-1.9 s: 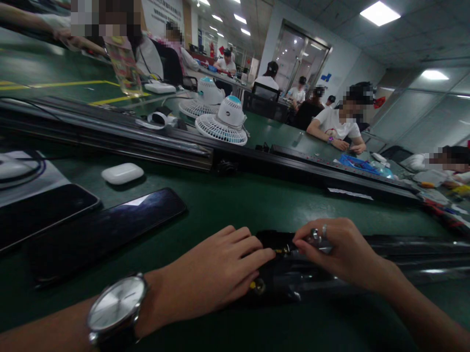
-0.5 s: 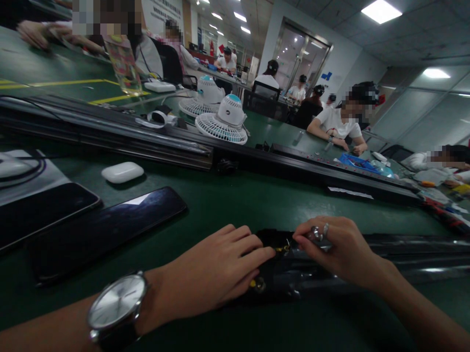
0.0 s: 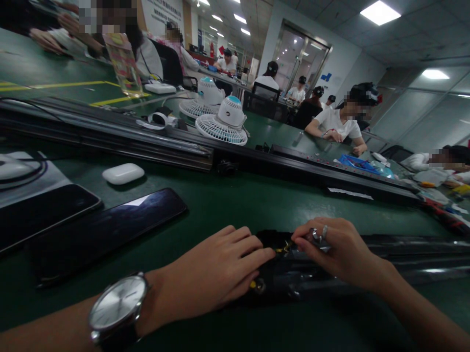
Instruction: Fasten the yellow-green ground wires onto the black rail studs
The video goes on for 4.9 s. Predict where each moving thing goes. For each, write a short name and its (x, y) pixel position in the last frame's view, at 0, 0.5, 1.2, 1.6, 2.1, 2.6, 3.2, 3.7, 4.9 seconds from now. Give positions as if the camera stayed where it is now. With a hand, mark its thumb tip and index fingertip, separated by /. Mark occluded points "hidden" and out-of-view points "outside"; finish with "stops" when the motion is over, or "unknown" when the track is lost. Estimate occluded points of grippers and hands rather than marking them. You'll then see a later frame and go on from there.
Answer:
right hand: (299, 243)/(293, 245) (302, 242)/(298, 246) (300, 240)/(297, 246) (302, 235)/(303, 243) (299, 240)/(300, 246) (296, 242)/(296, 246) (299, 248)/(294, 252) (302, 240)/(299, 244) (300, 245)/(299, 249)

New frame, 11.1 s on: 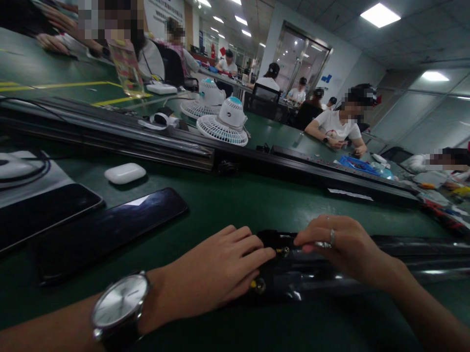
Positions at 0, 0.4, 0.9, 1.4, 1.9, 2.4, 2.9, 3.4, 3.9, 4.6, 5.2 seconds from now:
silver combination wrench: (307, 245) (309, 239) (303, 242) (306, 251) (306, 247) (313, 237) (310, 240) (307, 243) (305, 245) (309, 240) (305, 243)
right hand: (305, 249)/(297, 249) (302, 244)/(299, 244) (299, 249)/(295, 250) (306, 253)/(299, 260) (307, 250)/(302, 256) (312, 242)/(307, 246) (303, 249)/(302, 249) (300, 251)/(300, 250) (303, 254)/(297, 253) (305, 249)/(302, 247) (300, 251)/(297, 249)

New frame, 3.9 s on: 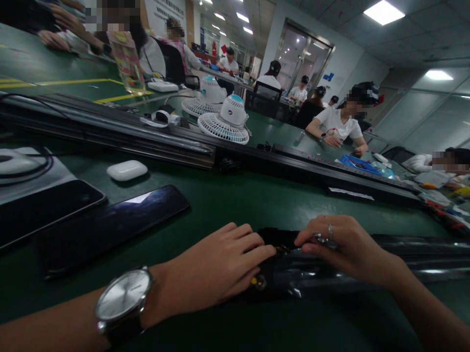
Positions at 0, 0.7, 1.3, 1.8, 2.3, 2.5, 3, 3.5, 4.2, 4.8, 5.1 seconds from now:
silver combination wrench: (305, 242) (310, 237) (305, 240) (306, 245) (307, 247) (308, 246) (310, 246) (313, 235) (309, 231) (323, 223) (323, 219)
left hand: (259, 271)/(278, 256) (258, 270)/(278, 256) (258, 270)/(278, 256) (259, 270)/(279, 257) (259, 269)/(278, 257) (257, 269)/(277, 257) (256, 270)/(275, 258) (256, 269)/(275, 258) (260, 238)/(270, 239) (271, 245)/(281, 246) (279, 244)/(286, 246)
right hand: (303, 251)/(298, 250) (306, 246)/(303, 244) (301, 248)/(298, 246) (305, 252)/(300, 252) (308, 252)/(301, 256) (309, 253)/(301, 258) (308, 260)/(304, 260) (309, 242)/(309, 241) (305, 229)/(303, 234) (321, 211)/(315, 223) (324, 205)/(317, 218)

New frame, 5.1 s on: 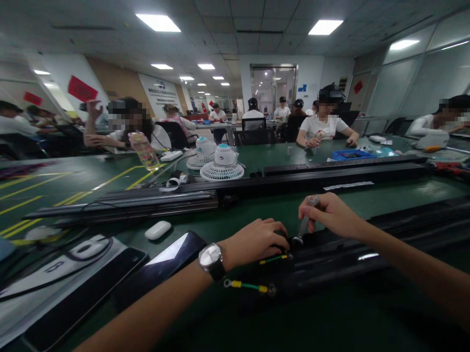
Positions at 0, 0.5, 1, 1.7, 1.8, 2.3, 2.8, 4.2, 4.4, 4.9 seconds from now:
silver combination wrench: (305, 221) (305, 231) (305, 250) (305, 256) (304, 255) (302, 257) (301, 257) (302, 261) stops
left hand: (284, 253)/(291, 253) (287, 253)/(289, 254) (290, 256)/(291, 254) (285, 255)/(290, 252) (286, 256)/(289, 252) (289, 255)/(291, 252) (290, 256)/(293, 253) (291, 260)/(295, 254) (289, 258)/(295, 256) (294, 260)/(299, 254)
right hand: (300, 210)/(302, 221) (299, 217)/(301, 230) (298, 232)/(301, 248) (297, 237)/(300, 252) (298, 236)/(300, 252) (297, 237)/(298, 253) (296, 243)/(302, 263) (296, 244)/(298, 260) stops

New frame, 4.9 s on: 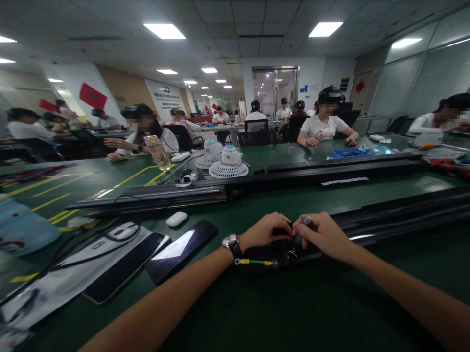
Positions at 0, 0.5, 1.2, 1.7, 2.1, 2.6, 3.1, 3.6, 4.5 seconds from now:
silver combination wrench: (298, 238) (299, 239) (303, 222) (290, 241) (292, 256) (293, 254) (288, 250) (294, 245) (290, 252)
left hand: (292, 240)/(296, 236) (291, 239)/(298, 234) (292, 239)/(299, 230) (292, 241)/(298, 233) (292, 241)/(300, 230) (293, 241)/(301, 231) (291, 241)/(300, 221) (293, 241)/(302, 229) (296, 251)/(300, 249)
right hand: (294, 225)/(295, 238) (294, 227)/(294, 238) (302, 208)/(302, 219) (286, 242)/(285, 246) (291, 255)/(289, 258) (292, 251)/(292, 255) (290, 249)/(288, 255) (293, 240)/(294, 254) (279, 245)/(280, 249)

